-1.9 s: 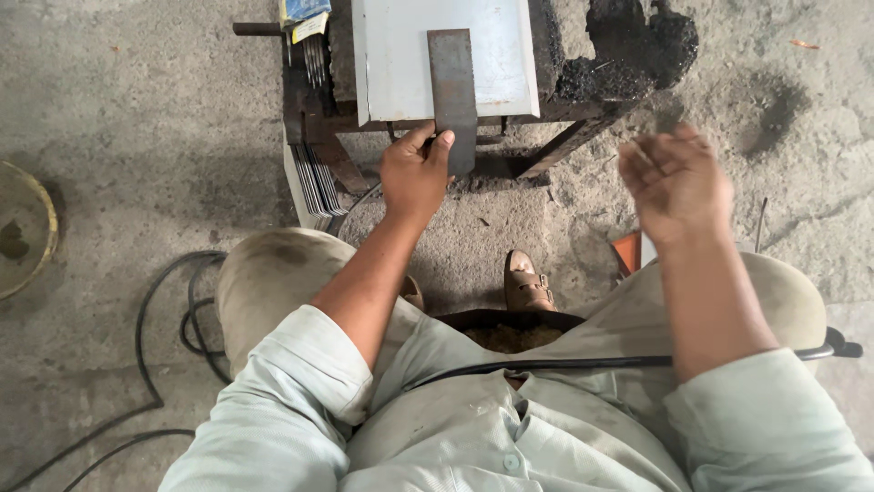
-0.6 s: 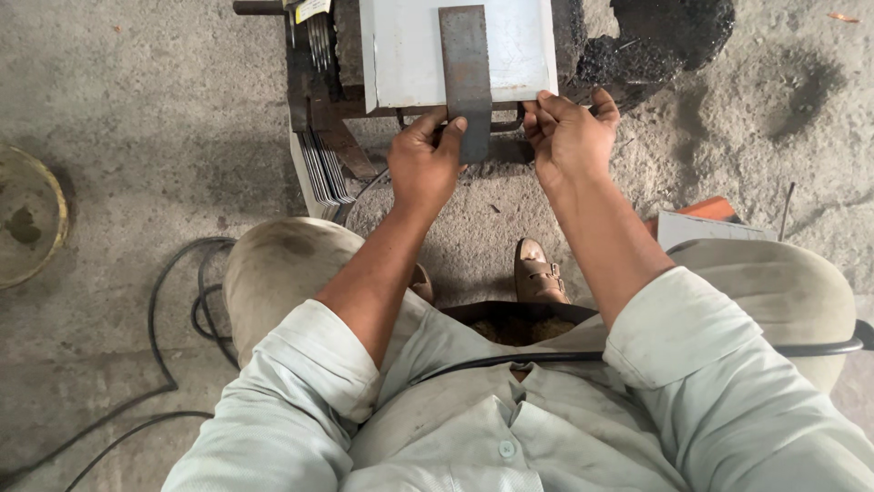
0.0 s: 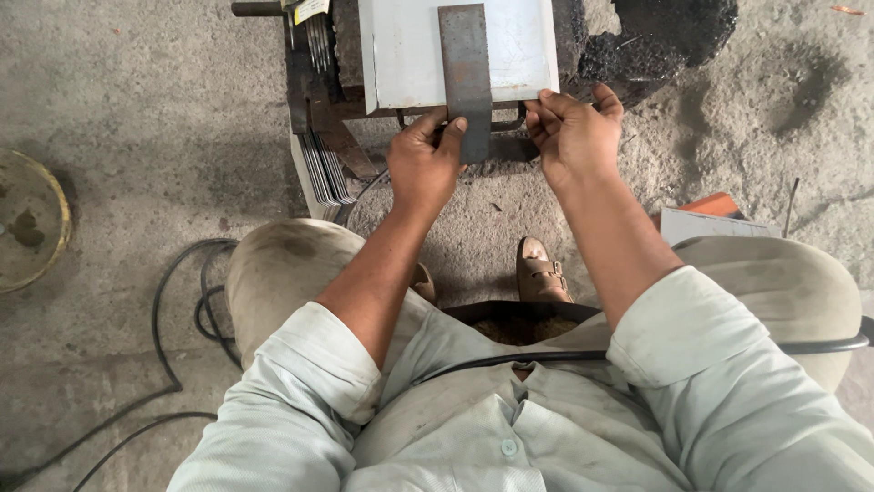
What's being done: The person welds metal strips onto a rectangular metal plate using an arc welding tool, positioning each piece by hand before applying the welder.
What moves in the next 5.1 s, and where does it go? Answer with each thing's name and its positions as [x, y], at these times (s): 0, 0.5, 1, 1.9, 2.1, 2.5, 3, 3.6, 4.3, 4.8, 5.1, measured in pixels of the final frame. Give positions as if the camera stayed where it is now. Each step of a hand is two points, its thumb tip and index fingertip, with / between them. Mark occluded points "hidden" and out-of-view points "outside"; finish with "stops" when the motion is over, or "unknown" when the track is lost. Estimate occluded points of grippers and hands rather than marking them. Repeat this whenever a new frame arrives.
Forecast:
black welding electrode holder: [867, 331] [867, 331] [854, 342] [856, 331] [866, 328] outside [863, 80] [631, 175] [625, 173] [605, 189] [662, 157]
left hand: [463, 121]/[466, 117] [463, 119]/[456, 107] [464, 119]/[459, 107] [460, 118]/[454, 106] [462, 119]/[459, 107] [463, 121]/[461, 111] [463, 122]/[457, 112] [463, 124]/[457, 119] [462, 125]/[436, 140] [462, 124]/[435, 153] [460, 123]/[430, 153]
right hand: [551, 96]/[598, 86] [735, 126]/[761, 101] [846, 301]/[843, 298] [862, 319]/[823, 306] outside/[834, 301] outside [813, 124]/outside [571, 205]/[704, 126] [569, 199]/[691, 108] [553, 210]/[651, 114] [590, 184]/[718, 106]

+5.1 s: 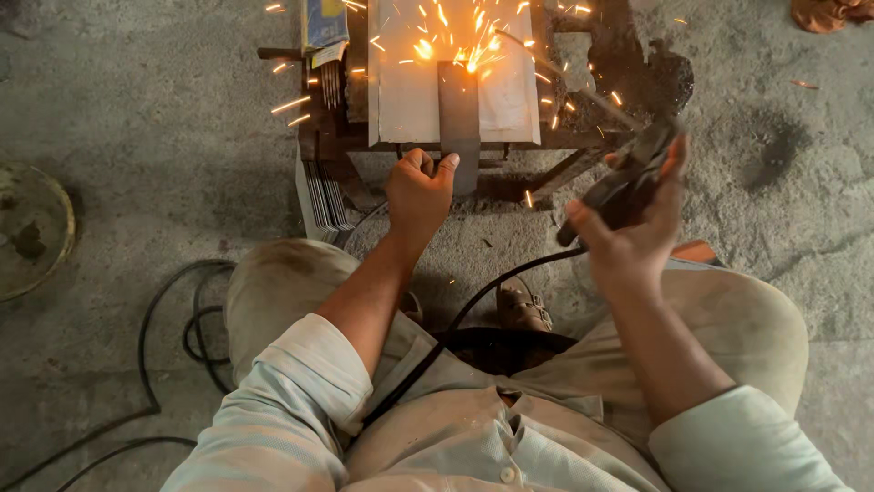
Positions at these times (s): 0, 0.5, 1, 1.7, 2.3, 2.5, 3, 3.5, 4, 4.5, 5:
black welding electrode holder: [630, 180] [621, 183] [616, 179] [614, 183] [618, 184] [617, 185] [608, 187] [606, 189] [605, 188] [669, 165] [757, 156]
left hand: [453, 156]/[425, 183] [454, 158]/[427, 184] [452, 152]/[425, 178] [457, 152]/[429, 179] [458, 152]/[433, 181] [459, 152]/[433, 180] [457, 151]/[431, 178] [458, 154]/[431, 180] [458, 156]/[431, 182] [455, 152]/[424, 181] [471, 190]/[452, 206]
right hand: [571, 209]/[678, 142] [587, 204]/[672, 134] [584, 198]/[669, 129] [581, 204]/[667, 132] [583, 204]/[666, 132] [581, 205]/[667, 133] [562, 209]/[660, 132] [560, 215]/[655, 132] [560, 215]/[643, 134] [617, 177]/[740, 141] [744, 172]/[864, 135]

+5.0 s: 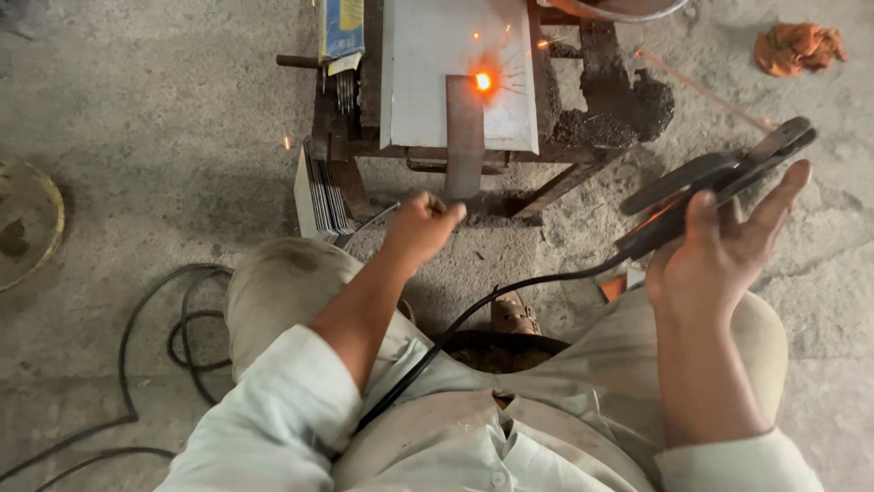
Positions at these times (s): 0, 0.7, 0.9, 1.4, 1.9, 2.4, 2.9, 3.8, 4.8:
black welding electrode holder: [714, 184] [398, 288] [387, 281] [388, 284] [388, 278] [406, 266] [403, 266] [405, 265] [420, 262]
left hand: [460, 205]/[440, 220] [467, 203]/[451, 153] [459, 202]/[455, 153] [466, 229]/[470, 194] [503, 229]/[514, 190] [472, 256]/[473, 254] [475, 257]/[473, 251] [467, 266]/[468, 260] [469, 278]/[460, 260]
right hand: [704, 197]/[799, 172] [407, 312]/[412, 261] [398, 307]/[401, 252] [399, 299]/[390, 248] [397, 288]/[389, 238] [412, 280]/[419, 224] [407, 283]/[417, 222] [409, 284]/[420, 221] [434, 270]/[430, 233]

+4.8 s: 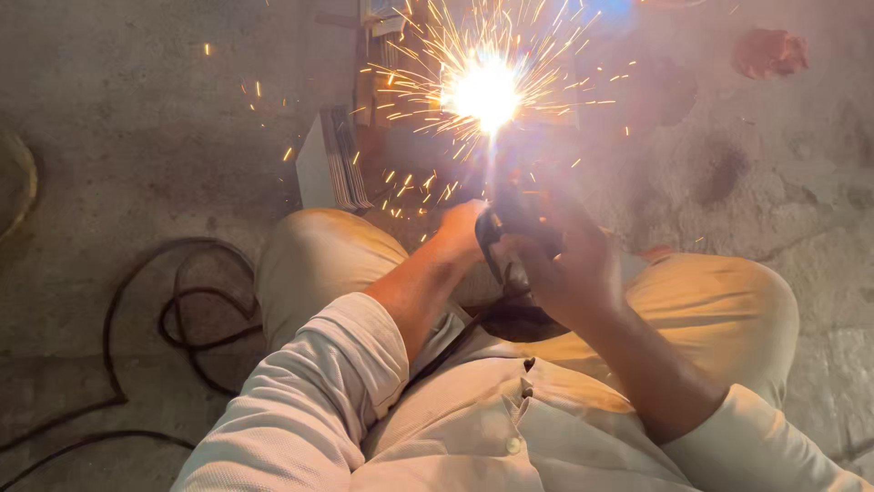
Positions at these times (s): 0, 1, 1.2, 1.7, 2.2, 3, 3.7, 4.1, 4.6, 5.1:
black welding electrode holder: [508, 221] [698, 185] [701, 178] [698, 173] [697, 170] [707, 173] [698, 174] [698, 177] [689, 183] [733, 164]
left hand: [510, 249]/[497, 232] [501, 290]/[493, 259] [495, 284]/[484, 256] [492, 283]/[478, 255] [491, 283]/[477, 255] [492, 282]/[476, 251] [492, 285]/[476, 258] [494, 284]/[479, 253] [499, 285]/[483, 254] [550, 266]/[526, 249]
right hand: [521, 230]/[522, 192] [664, 209]/[777, 164] [669, 199]/[780, 158] [665, 193]/[766, 153] [672, 199]/[761, 151] [677, 197]/[774, 142] [670, 200]/[761, 152] [667, 201]/[760, 148] [655, 209]/[740, 142] [693, 182]/[780, 150]

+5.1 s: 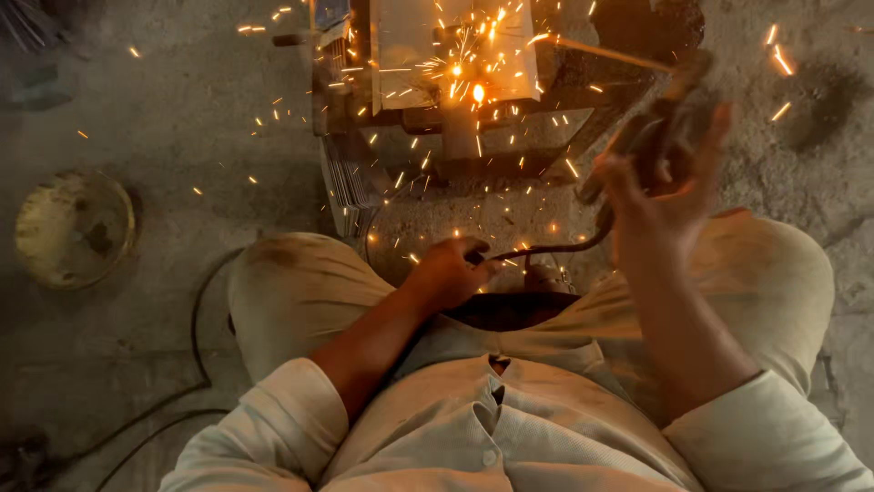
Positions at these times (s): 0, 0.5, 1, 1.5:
black welding electrode holder: [653, 137] [545, 148] [388, 145] [380, 139]
right hand: [603, 167]/[718, 108] [556, 175]/[639, 100] [413, 179]/[400, 119] [402, 167]/[381, 118]

